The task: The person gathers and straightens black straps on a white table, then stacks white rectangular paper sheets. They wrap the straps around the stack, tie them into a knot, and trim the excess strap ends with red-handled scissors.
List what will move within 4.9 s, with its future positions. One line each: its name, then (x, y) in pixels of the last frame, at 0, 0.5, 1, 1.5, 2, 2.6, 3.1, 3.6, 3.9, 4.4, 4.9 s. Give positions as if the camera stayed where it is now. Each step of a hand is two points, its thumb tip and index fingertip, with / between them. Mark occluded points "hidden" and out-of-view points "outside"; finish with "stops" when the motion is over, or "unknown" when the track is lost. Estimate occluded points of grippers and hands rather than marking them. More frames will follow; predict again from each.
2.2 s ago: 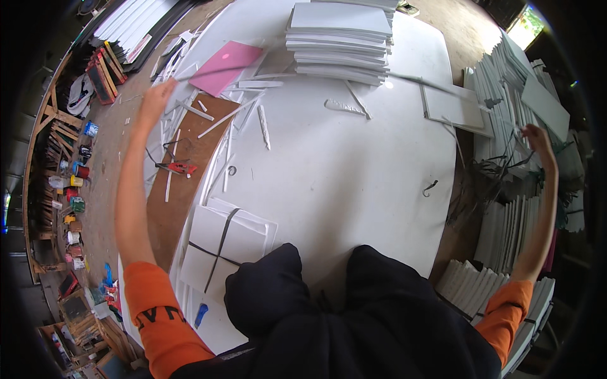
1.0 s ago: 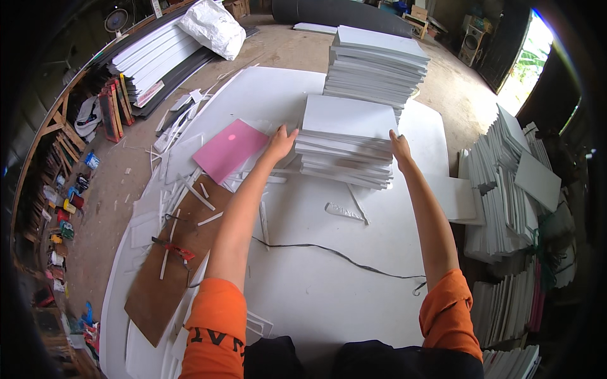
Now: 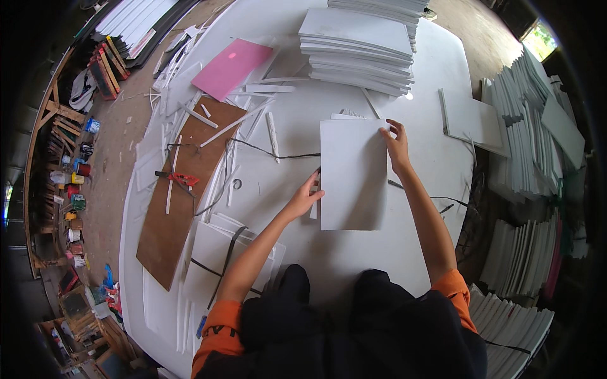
batch of white sheets: (356, 30) (356, 30) (356, 30) (357, 31) (370, 50) (363, 169) (364, 164) (350, 165) stops
batch of white sheets: hidden hidden hidden hidden (358, 36) (358, 36) (358, 36) (358, 36) (358, 36) (357, 37) (371, 51)
left hand: (324, 189)/(318, 168) (335, 181)/(318, 156) (332, 173)/(316, 143) (309, 37)/(296, 37) (301, 72)/(294, 73) (333, 177)/(322, 159) (349, 177)/(327, 147) (335, 178)/(313, 157) (332, 162)/(307, 140) (312, 43)/(295, 45) (317, 71)/(304, 65)
right hand: (382, 129)/(391, 122) (365, 178)/(381, 164) (375, 169)/(391, 156) (401, 59)/(411, 66) (435, 59)/(440, 62) (396, 125)/(397, 120) (389, 160)/(397, 161) (366, 167)/(384, 157) (378, 147)/(398, 139) (402, 61)/(414, 64) (416, 64)/(425, 76)

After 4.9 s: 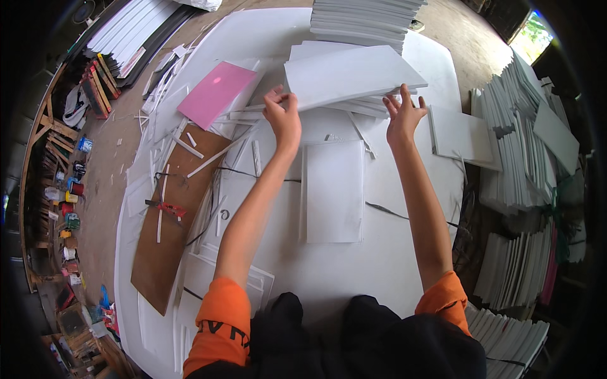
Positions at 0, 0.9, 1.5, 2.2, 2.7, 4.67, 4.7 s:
batch of white sheets: (353, 77) (334, 192) (336, 190) (336, 190) hidden hidden hidden
batch of white sheets: (313, 49) (313, 49) (313, 49) (349, 98) (338, 175) hidden hidden
batch of white sheets: hidden hidden hidden (334, 68) (334, 68) (333, 180) (332, 181)
left hand: (298, 99)/(285, 93) (323, 194)/(297, 173) (303, 134)/(279, 117) (310, 127)/(299, 118) (315, 169)/(298, 151) (296, 186)/(293, 170) (296, 187)/(292, 170)
right hand: (402, 86)/(412, 97) (355, 190)/(377, 182) (394, 133)/(407, 129) (397, 104)/(417, 114) (371, 157)/(380, 148) (379, 148)/(387, 140) (377, 152)/(384, 142)

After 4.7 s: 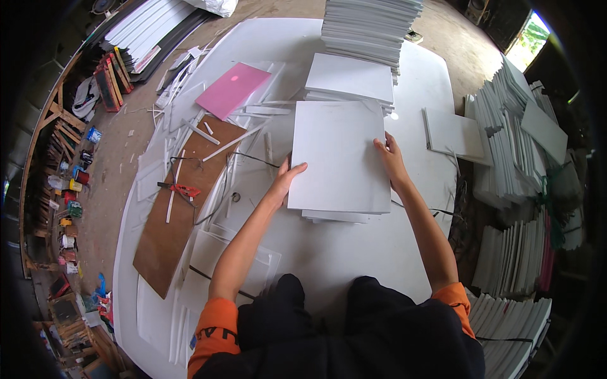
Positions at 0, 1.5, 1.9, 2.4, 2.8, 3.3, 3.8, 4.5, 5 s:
batch of white sheets: (339, 156) (335, 174) (335, 174) hidden hidden hidden hidden hidden hidden
batch of white sheets: (350, 77) (364, 68) (346, 112) (333, 172) (340, 177) (340, 177) (340, 177) hidden hidden
batch of white sheets: hidden hidden hidden (355, 82) (355, 82) (352, 83) (357, 102) (341, 176) (341, 176)
left hand: (307, 166)/(303, 155) (316, 84)/(297, 81) (310, 105)/(299, 95) (320, 175)/(292, 147) (313, 124)/(289, 109) (320, 91)/(308, 92) (298, 74)/(309, 84) (320, 125)/(295, 107) (311, 94)/(300, 99)
right hand: (376, 139)/(382, 133) (395, 81)/(394, 86) (399, 78)/(398, 81) (352, 168)/(372, 150) (381, 133)/(393, 128) (396, 99)/(397, 105) (413, 72)/(415, 74) (383, 114)/(390, 111) (383, 108)/(387, 115)

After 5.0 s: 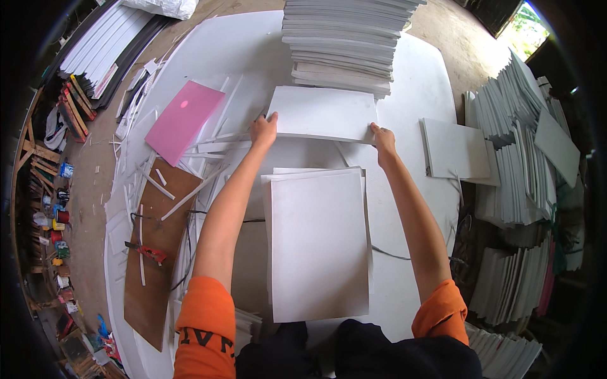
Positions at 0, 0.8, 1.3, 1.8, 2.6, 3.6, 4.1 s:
batch of white sheets: (322, 114) (374, 90) (330, 201) (323, 220) (317, 256) (317, 256) hidden
batch of white sheets: hidden hidden hidden (336, 139) (327, 115) (353, 210) (325, 244)
left hand: (279, 115)/(267, 120) (314, 121)/(303, 116) (276, 205)/(282, 184) (286, 227)/(258, 201) (286, 112)/(269, 104) (144, 198)/(187, 158) (263, 233)/(247, 199)
right hand: (374, 126)/(379, 131) (415, 107)/(427, 111) (377, 192)/(390, 173) (374, 191)/(389, 178) (369, 122)/(375, 125) (395, 96)/(394, 71) (370, 198)/(383, 169)

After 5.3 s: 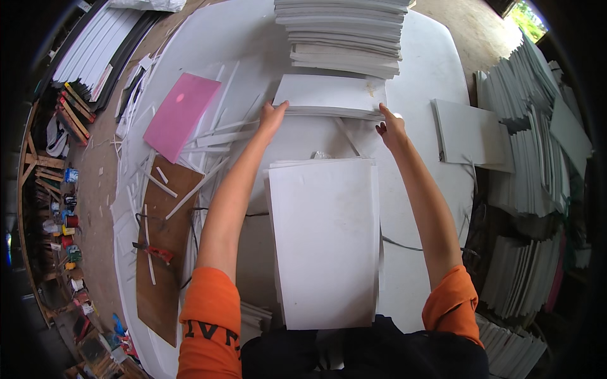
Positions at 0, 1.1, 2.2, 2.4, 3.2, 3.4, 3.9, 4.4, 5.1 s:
long black strap: (258, 214) (258, 214) (258, 214) (258, 214) (258, 214) (258, 214) (270, 209) (243, 228) (350, 229)
batch of white sheets with a yellow stain: (331, 95) (331, 237) (325, 224) (323, 227) (324, 259) (325, 258) (327, 278) stops
left hand: (288, 101)/(276, 103) (280, 242)/(261, 204) (260, 215)/(264, 193) (275, 206)/(283, 180) (289, 225)/(268, 182) (278, 215)/(263, 181) (265, 212)/(258, 202) (194, 183)/(197, 193) (344, 201)/(353, 196)
right hand: (381, 104)/(383, 113) (362, 167)/(383, 143) (396, 216)/(388, 195) (382, 214)/(379, 190) (367, 207)/(384, 170) (378, 196)/(384, 161) (389, 229)/(394, 222) (452, 204)/(461, 210) (355, 224)/(345, 192)

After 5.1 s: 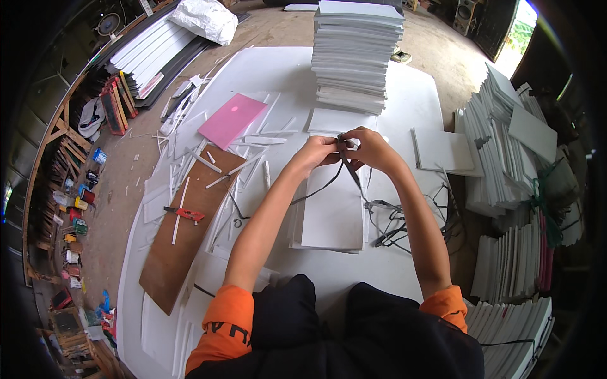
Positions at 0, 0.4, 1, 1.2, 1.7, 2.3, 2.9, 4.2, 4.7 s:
long black strap: (345, 163) (342, 166) (342, 184) (342, 185) (359, 172) (352, 177) (349, 176) (327, 172) (328, 171)
left hand: (342, 144)/(347, 148) (332, 134)/(335, 139) (336, 144)/(333, 146) (330, 142)/(327, 142) (336, 163)/(330, 159) (326, 152)/(320, 168) (324, 170)/(316, 168) (321, 256)/(327, 269) (320, 251)/(321, 256)
right hand: (347, 154)/(342, 141) (341, 154)/(345, 135) (336, 163)/(334, 170) (356, 144)/(348, 154) (403, 115)/(412, 118) (353, 123)/(356, 133) (333, 125)/(333, 129) (337, 124)/(338, 124) (338, 125)/(338, 122)

